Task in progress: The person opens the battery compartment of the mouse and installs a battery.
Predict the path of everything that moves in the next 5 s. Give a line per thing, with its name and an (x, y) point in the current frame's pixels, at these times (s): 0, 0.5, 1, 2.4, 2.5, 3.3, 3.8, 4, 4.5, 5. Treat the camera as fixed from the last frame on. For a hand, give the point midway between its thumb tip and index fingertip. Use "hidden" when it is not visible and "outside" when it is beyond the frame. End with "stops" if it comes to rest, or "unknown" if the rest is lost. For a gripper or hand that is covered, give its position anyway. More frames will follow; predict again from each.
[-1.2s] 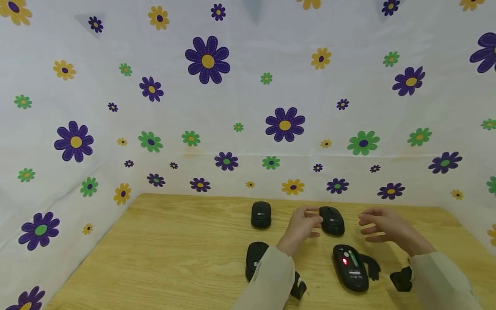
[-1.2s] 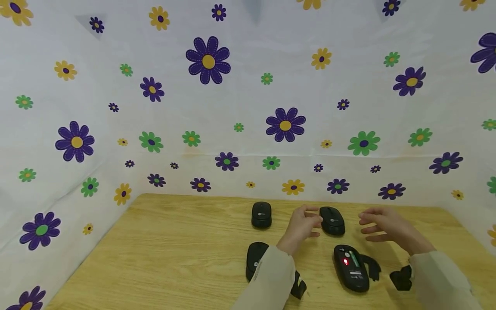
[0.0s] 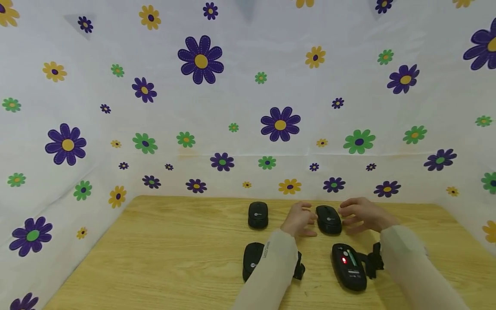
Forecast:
black wireless mouse: (328, 220) (328, 220) (327, 218) (313, 213) (312, 213) (307, 218) (302, 224) (302, 226) (301, 228) (297, 238)
left hand: (314, 209) (321, 210) (321, 209) (306, 205) (305, 205) (299, 211) (295, 215) (295, 216) (293, 218) (289, 227)
right hand: (339, 207) (335, 210) (332, 208) (320, 203) (319, 204) (314, 209) (310, 213) (309, 214) (307, 218) (304, 226)

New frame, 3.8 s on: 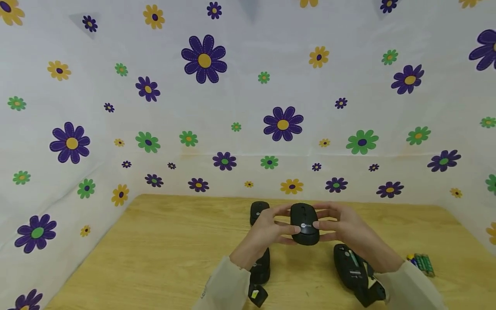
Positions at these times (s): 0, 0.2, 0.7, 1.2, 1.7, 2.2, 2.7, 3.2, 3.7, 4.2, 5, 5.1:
black wireless mouse: (305, 224) (305, 226) (303, 228) (299, 238) (299, 251) (299, 255) (298, 256) (299, 255) (297, 255) (293, 243) (300, 256) (301, 258)
black battery cover: hidden hidden hidden hidden hidden hidden hidden hidden hidden (296, 230) (303, 236) (304, 238)
left hand: (298, 215) (297, 216) (295, 218) (292, 227) (291, 238) (290, 242) (290, 245) (291, 242) (289, 245) (288, 242) (295, 247) (295, 247)
right hand: (312, 213) (311, 214) (310, 218) (306, 226) (306, 237) (305, 240) (306, 241) (305, 239) (304, 244) (301, 247) (301, 234) (300, 235)

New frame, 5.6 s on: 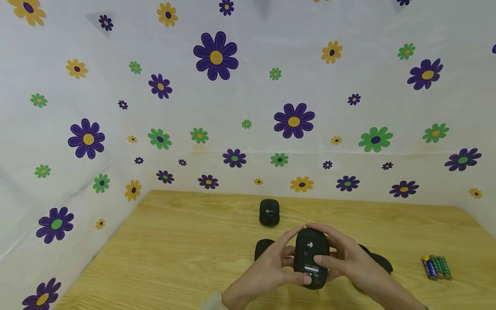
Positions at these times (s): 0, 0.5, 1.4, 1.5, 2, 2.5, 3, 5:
black battery cover: (315, 237) (315, 237) (312, 232) (312, 231) (322, 212) (335, 204) (347, 201) (356, 216)
right hand: (310, 236) (309, 236) (306, 230) (307, 228) (321, 208) (335, 201) (348, 197) unknown

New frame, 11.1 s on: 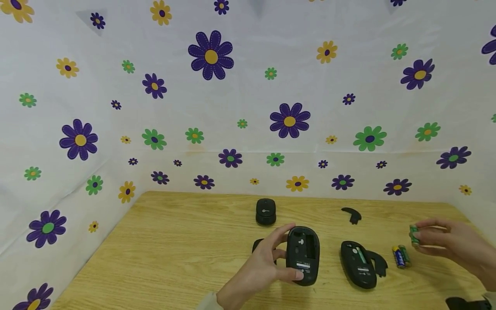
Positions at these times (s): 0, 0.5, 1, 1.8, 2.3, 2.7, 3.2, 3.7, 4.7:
green AA battery: (415, 235) (392, 233) (375, 231) (345, 228) (329, 229) (320, 230) (312, 230) (305, 239) (306, 243)
right hand: (409, 228) (388, 226) unknown

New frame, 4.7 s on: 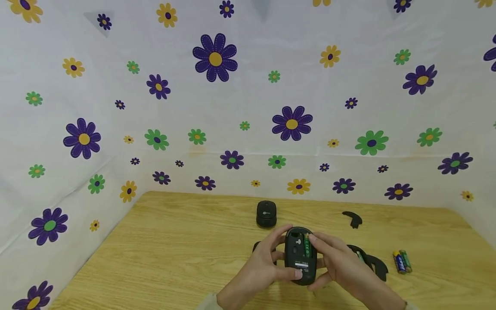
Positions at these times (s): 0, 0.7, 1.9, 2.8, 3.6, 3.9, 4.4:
black wireless mouse: (301, 256) (303, 259) (322, 238) (336, 219) (339, 211) stops
green AA battery: (308, 245) (311, 250) (328, 232) (341, 211) (343, 204) stops
left hand: (298, 245) (301, 248) (317, 230) (325, 219) (329, 209) stops
right hand: (303, 231) (302, 234) (320, 220) (340, 207) (345, 203) (345, 207) (345, 208)

